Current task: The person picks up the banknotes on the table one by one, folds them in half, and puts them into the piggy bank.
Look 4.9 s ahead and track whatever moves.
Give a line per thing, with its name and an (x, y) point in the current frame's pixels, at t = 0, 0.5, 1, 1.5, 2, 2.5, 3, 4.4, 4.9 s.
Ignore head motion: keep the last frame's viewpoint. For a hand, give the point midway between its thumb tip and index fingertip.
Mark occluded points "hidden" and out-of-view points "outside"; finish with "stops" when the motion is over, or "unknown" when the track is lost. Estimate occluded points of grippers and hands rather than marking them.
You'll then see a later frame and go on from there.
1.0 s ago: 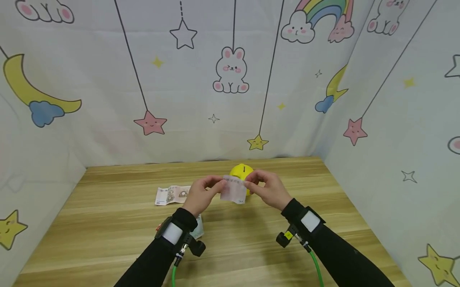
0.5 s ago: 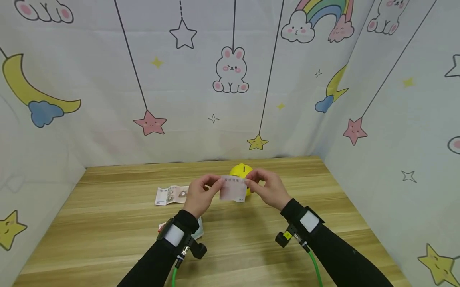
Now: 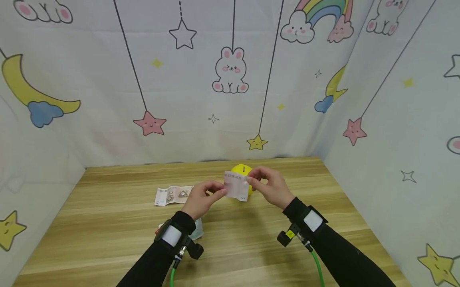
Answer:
right hand: (243, 179) (246, 176) (246, 177) (245, 178) (244, 182) (242, 181) (239, 182) stops

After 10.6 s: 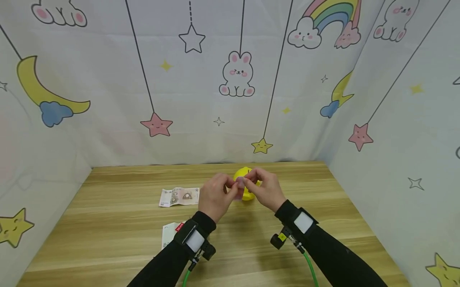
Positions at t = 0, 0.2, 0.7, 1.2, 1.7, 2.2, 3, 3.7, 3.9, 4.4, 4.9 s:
left hand: (232, 185) (233, 185) (232, 186) (235, 188) (235, 189) (236, 191) stops

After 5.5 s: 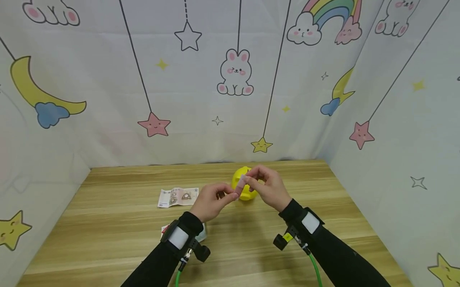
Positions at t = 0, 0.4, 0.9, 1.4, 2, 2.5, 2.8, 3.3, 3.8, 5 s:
pink banknote: (240, 187) (240, 187) (238, 192) (238, 191) (240, 188) (246, 187) (247, 188) (256, 177) (257, 163) (250, 164)
left hand: (233, 195) (234, 196) (232, 188) (232, 188) (233, 192) (236, 193) (236, 193) (237, 185) (237, 179) (242, 178)
right hand: (242, 178) (241, 179) (238, 183) (238, 182) (241, 179) (247, 177) (250, 179) (257, 169) (258, 156) (246, 154)

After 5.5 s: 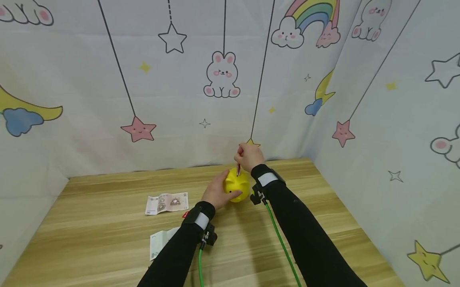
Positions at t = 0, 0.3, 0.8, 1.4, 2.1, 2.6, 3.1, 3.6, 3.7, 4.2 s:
right hand: (235, 155) (234, 157) (238, 158) (237, 162) (235, 170) stops

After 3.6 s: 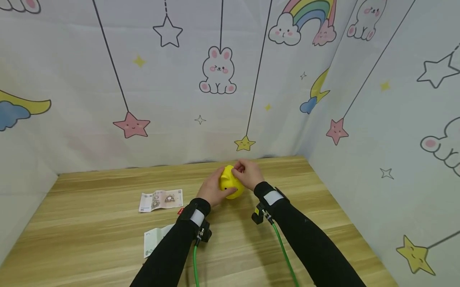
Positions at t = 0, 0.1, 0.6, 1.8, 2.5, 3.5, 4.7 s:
pale brown banknote: (161, 200) (161, 200) (161, 200) (161, 200) (161, 203) (162, 202) (172, 198)
left hand: (228, 177) (228, 177) (227, 177) (174, 178) (145, 197) (138, 202) (146, 192)
right hand: (230, 170) (230, 170) (229, 169) (225, 172) (219, 188) (218, 216) (220, 216)

